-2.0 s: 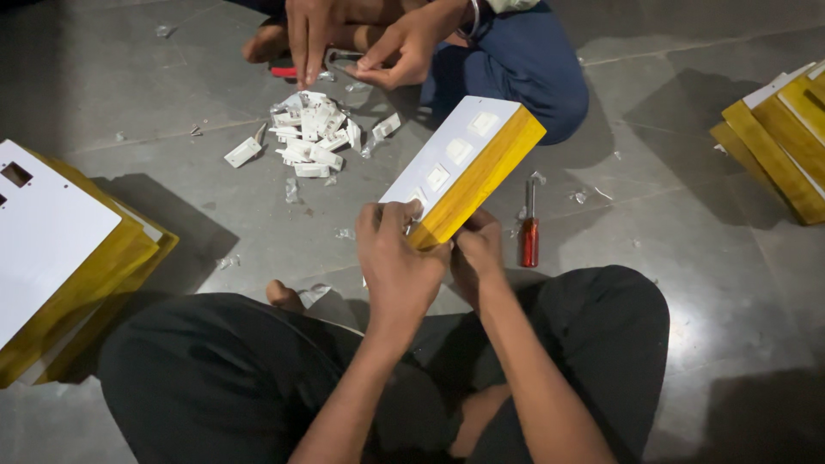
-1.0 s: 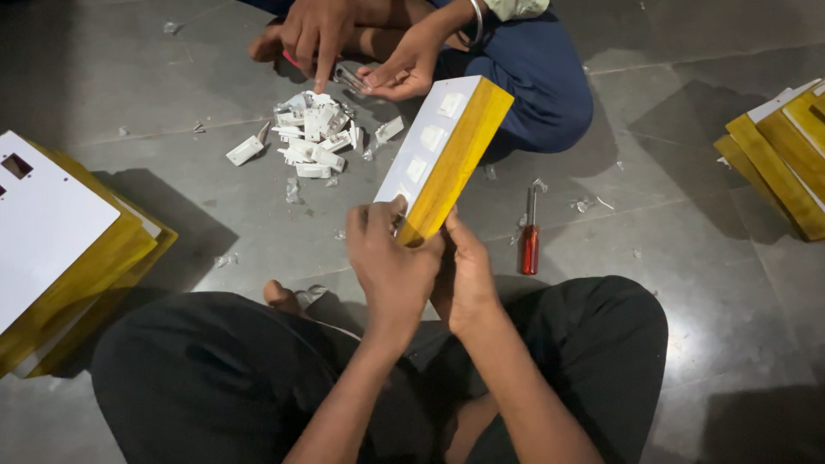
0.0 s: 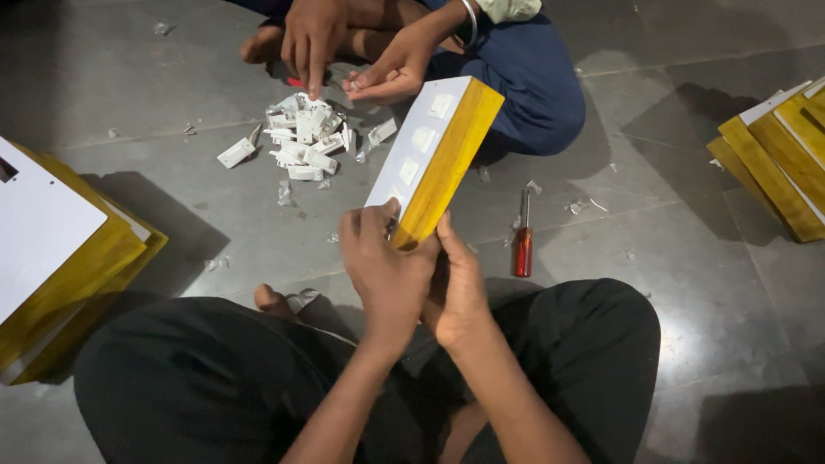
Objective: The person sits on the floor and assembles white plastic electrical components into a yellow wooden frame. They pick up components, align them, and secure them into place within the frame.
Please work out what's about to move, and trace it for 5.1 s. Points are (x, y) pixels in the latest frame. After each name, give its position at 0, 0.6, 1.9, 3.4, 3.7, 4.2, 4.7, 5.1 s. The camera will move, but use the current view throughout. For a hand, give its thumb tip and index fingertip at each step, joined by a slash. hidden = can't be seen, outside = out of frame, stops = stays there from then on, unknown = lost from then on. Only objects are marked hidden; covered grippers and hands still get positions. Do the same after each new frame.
white switchboard with yellow wooden frame: (434, 161) (429, 161) (425, 162) (428, 164) (428, 165) (431, 168) (431, 163) (437, 184)
left hand: (426, 236)/(392, 208) (420, 236)/(388, 209) (417, 237)/(385, 203) (418, 237)/(389, 204) (420, 237)/(390, 207) (422, 239)/(392, 210) (423, 237)/(391, 210) (431, 251)/(413, 216)
right hand: (448, 216)/(406, 213) (445, 217)/(406, 213) (441, 218)/(406, 213) (446, 218)/(409, 211) (445, 219)/(407, 211) (447, 222)/(412, 213) (448, 217)/(408, 211) (516, 218)/(485, 224)

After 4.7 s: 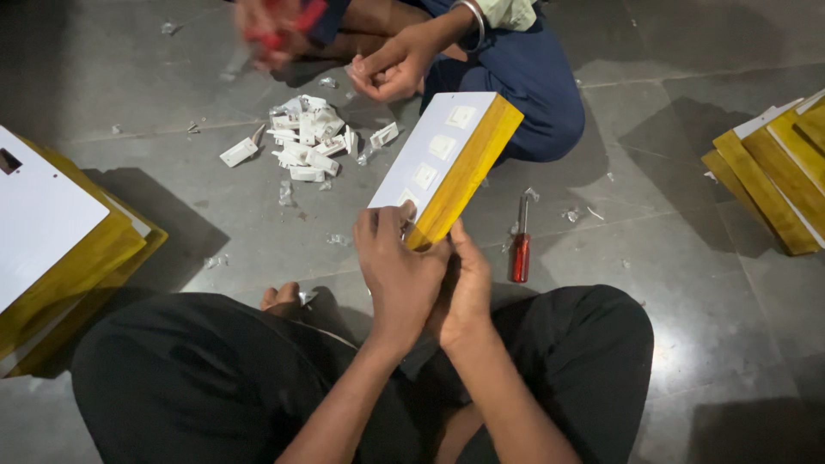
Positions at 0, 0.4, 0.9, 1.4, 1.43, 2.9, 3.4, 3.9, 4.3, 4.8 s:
white switchboard with yellow wooden frame: (445, 168) (450, 188) (426, 227) (418, 219) (423, 220) (452, 258) stops
small clear screw packet: hidden hidden hidden hidden hidden hidden hidden hidden (407, 143) (405, 234)
left hand: (436, 240)/(406, 212) (443, 254)/(427, 218) (412, 291)/(429, 267) (379, 190)/(373, 179) (380, 178)/(374, 168) (386, 274)/(377, 259) (343, 155)/(342, 151) (346, 96)/(343, 91) (406, 137)/(405, 139) (397, 230)/(391, 218)
right hand: (460, 221)/(421, 213) (525, 225)/(494, 229) (516, 231)/(509, 238) (503, 199)/(499, 204) (498, 198)/(494, 203) (410, 288)/(405, 271) (440, 218)/(436, 214) (447, 198)/(443, 194) (449, 207)/(444, 205) (412, 231)/(412, 230)

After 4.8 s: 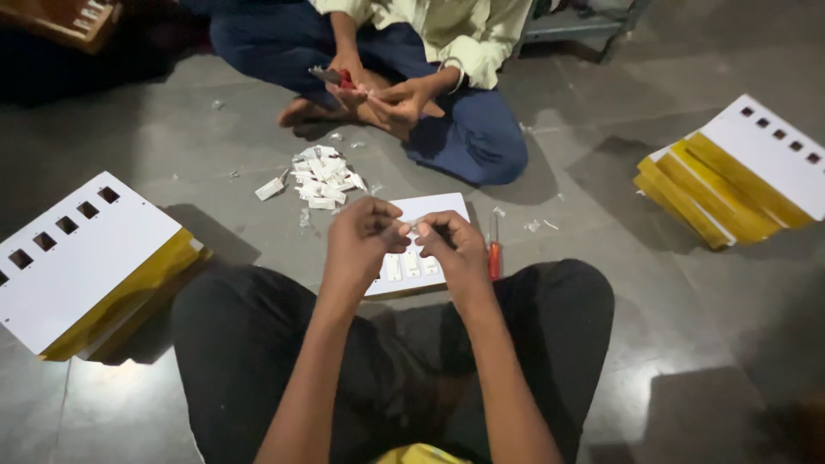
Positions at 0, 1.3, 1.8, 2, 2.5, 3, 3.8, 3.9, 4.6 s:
small clear screw packet: (412, 228) (448, 247) (445, 220) (446, 221) (457, 219) (453, 215) (446, 201) stops
left hand: (405, 224)/(398, 214) (444, 240)/(446, 253) (439, 219)/(440, 211) (448, 214)/(439, 216) (452, 210)/(447, 226) (452, 209)/(435, 225) (444, 203)/(449, 204) (442, 201)/(447, 198) (437, 204)/(438, 205)
right hand: (419, 225)/(418, 224) (454, 244)/(458, 241) (449, 215)/(460, 214) (453, 221)/(460, 212) (458, 210)/(463, 213) (453, 220)/(455, 220) (492, 215)/(496, 187) (482, 209)/(492, 198) (449, 208)/(453, 208)

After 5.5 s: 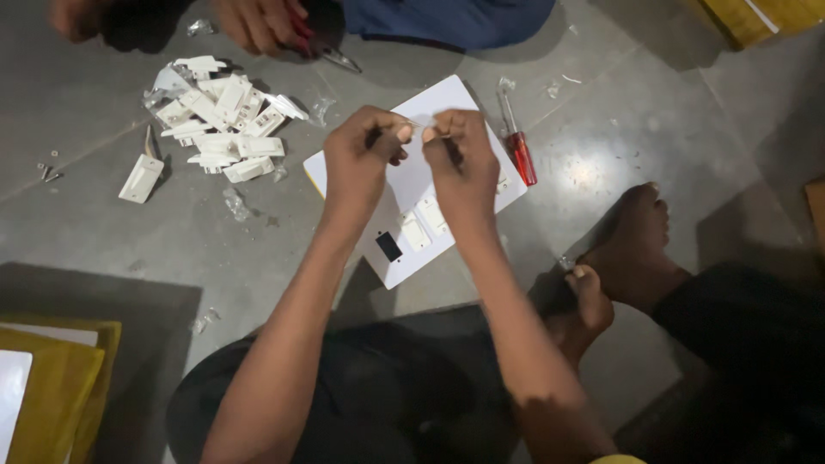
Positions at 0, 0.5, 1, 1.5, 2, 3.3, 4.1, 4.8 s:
small clear screw packet: (416, 130) (438, 157) (439, 169) (434, 163) (422, 149) hidden hidden hidden
left hand: (404, 130)/(401, 131) (430, 158)/(429, 159) (440, 172)/(435, 176) (432, 167)/(432, 167) (416, 149)/(411, 147) (400, 156)/(404, 148) (413, 162)/(418, 138) (410, 162)/(416, 125)
right hand: (427, 134)/(437, 126) (447, 148)/(455, 149) (443, 157)/(471, 149) (439, 157)/(460, 151) (426, 143)/(441, 134) (415, 209)/(419, 190) (450, 169)/(440, 142) (441, 184)/(432, 160)

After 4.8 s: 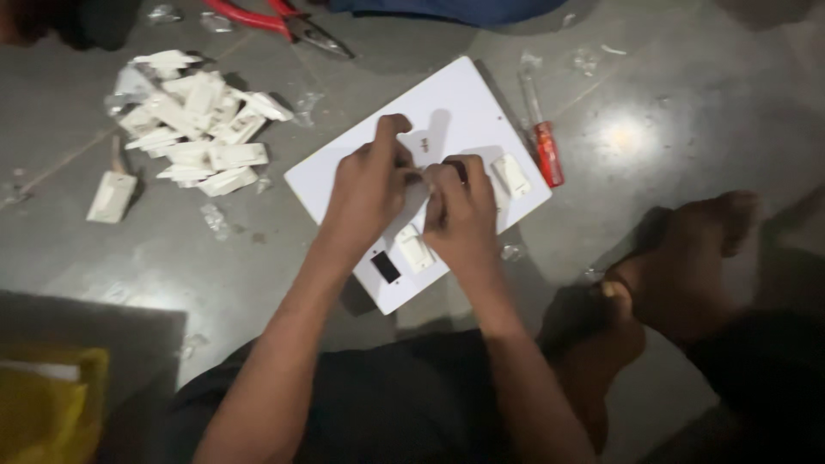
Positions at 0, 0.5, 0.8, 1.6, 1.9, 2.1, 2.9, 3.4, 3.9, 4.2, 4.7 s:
small metal screw: hidden hidden hidden (426, 212) (413, 229) (403, 218) (402, 218) (401, 227) (405, 228) hidden hidden
left hand: (403, 168)/(407, 126) (404, 170)/(401, 132) (399, 169)/(402, 133) (408, 216)/(413, 182) (401, 254)/(416, 213) (401, 252)/(414, 212) (395, 228)/(406, 212) (396, 243)/(402, 217) (391, 245)/(397, 222) (396, 233)/(392, 198) (389, 188)/(383, 166)
right hand: (439, 193)/(427, 168) (435, 188)/(431, 157) (437, 192)/(434, 174) (434, 214)/(438, 205) (423, 237)/(421, 226) (416, 230)/(413, 221) (402, 241)/(408, 225) (412, 241)/(408, 224) (407, 232)/(413, 223) (404, 230)/(437, 197) (413, 230)/(431, 170)

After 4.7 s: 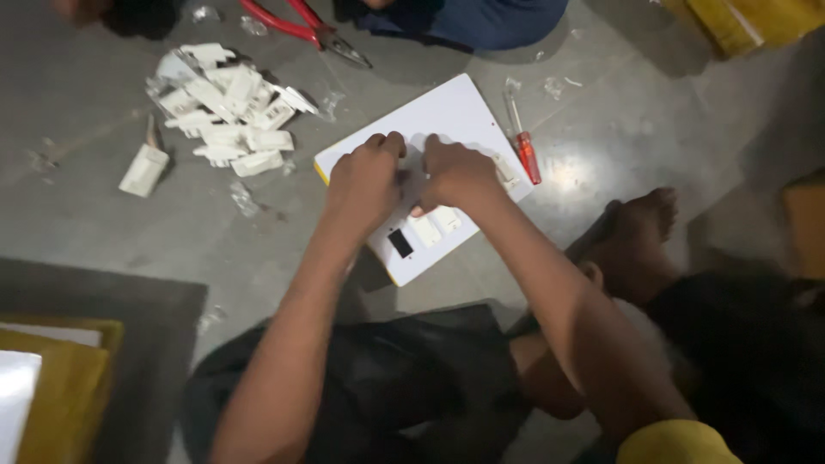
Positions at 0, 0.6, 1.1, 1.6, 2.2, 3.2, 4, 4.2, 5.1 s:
small metal screw: (428, 140) (424, 143) (428, 143) (428, 145) (423, 150) (436, 156) (441, 159) (432, 156) (437, 236)
left hand: (401, 175)/(398, 155) (405, 154)/(415, 136) (411, 153)/(418, 145) (405, 156)/(415, 147) (414, 152)/(414, 146) (408, 145)/(407, 140) (412, 157)/(410, 149) (421, 163)/(414, 150) (410, 233)/(434, 216)
right hand: (417, 216)/(433, 165) (431, 153)/(431, 144) (442, 165)/(433, 139) (437, 161)/(434, 142) (429, 158)/(429, 146) (438, 168)/(434, 143) (435, 176)/(441, 138) (433, 167)/(436, 133) (443, 238)/(447, 233)

